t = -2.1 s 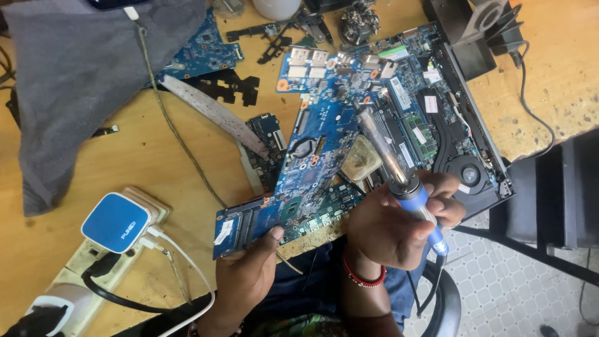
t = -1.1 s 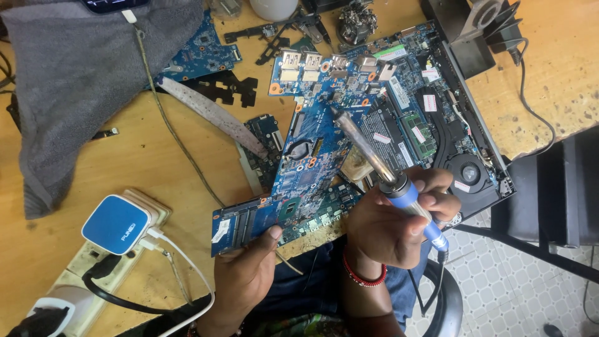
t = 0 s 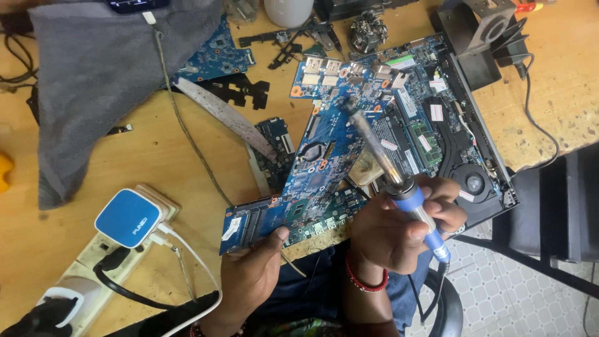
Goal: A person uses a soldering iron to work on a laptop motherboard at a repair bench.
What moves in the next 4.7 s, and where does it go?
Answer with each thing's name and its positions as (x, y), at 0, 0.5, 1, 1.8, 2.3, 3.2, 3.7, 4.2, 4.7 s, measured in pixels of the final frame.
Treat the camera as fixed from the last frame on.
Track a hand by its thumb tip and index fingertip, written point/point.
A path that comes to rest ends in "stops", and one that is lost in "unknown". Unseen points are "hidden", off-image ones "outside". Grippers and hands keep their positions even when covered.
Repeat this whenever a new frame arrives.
blue-handled soldering iron: (401, 186) (407, 179) (402, 192) (404, 191) (404, 187) (415, 186) (429, 183) (421, 184) (417, 183)
right hand: (424, 227)/(429, 213) (410, 221)/(432, 219) (419, 231)/(440, 221) (419, 230)/(441, 220) (422, 228)/(444, 215) (437, 224)/(453, 211) (452, 224)/(463, 212) (443, 220)/(452, 212) (434, 220)/(451, 206)

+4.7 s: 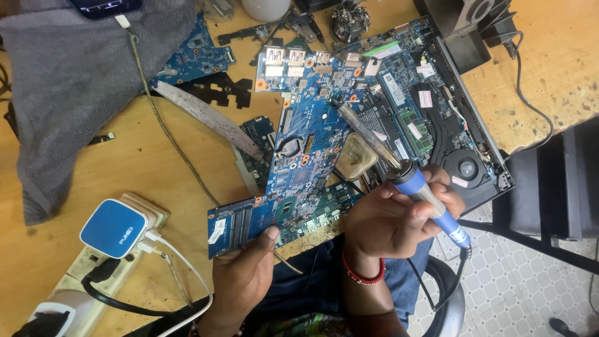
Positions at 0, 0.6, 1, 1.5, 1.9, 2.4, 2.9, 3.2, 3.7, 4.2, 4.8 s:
blue laptop motherboard with USB ports: (302, 148) (303, 148) (301, 148) (295, 142) (294, 139) (295, 140) stops
blue-handled soldering iron: (403, 174) (401, 174) (399, 174) (376, 174) (388, 173) (380, 174) (378, 175) (379, 178) stops
left hand: (274, 234)/(259, 212) (274, 234)/(264, 215) (274, 234)/(261, 213) (272, 232)/(252, 201) (272, 230)/(254, 201) (273, 231)/(250, 199) (273, 231)/(251, 200) (273, 231)/(253, 199) (272, 231)/(252, 200) (272, 231)/(251, 199) (274, 232)/(257, 206)
right hand: (421, 210)/(439, 196) (420, 208)/(436, 193) (419, 207)/(433, 194) (392, 202)/(408, 202) (408, 203)/(414, 199) (402, 203)/(408, 199) (399, 206)/(405, 207) (399, 208)/(406, 209) (403, 205)/(408, 204) (401, 206)/(408, 206) (406, 203)/(409, 202)

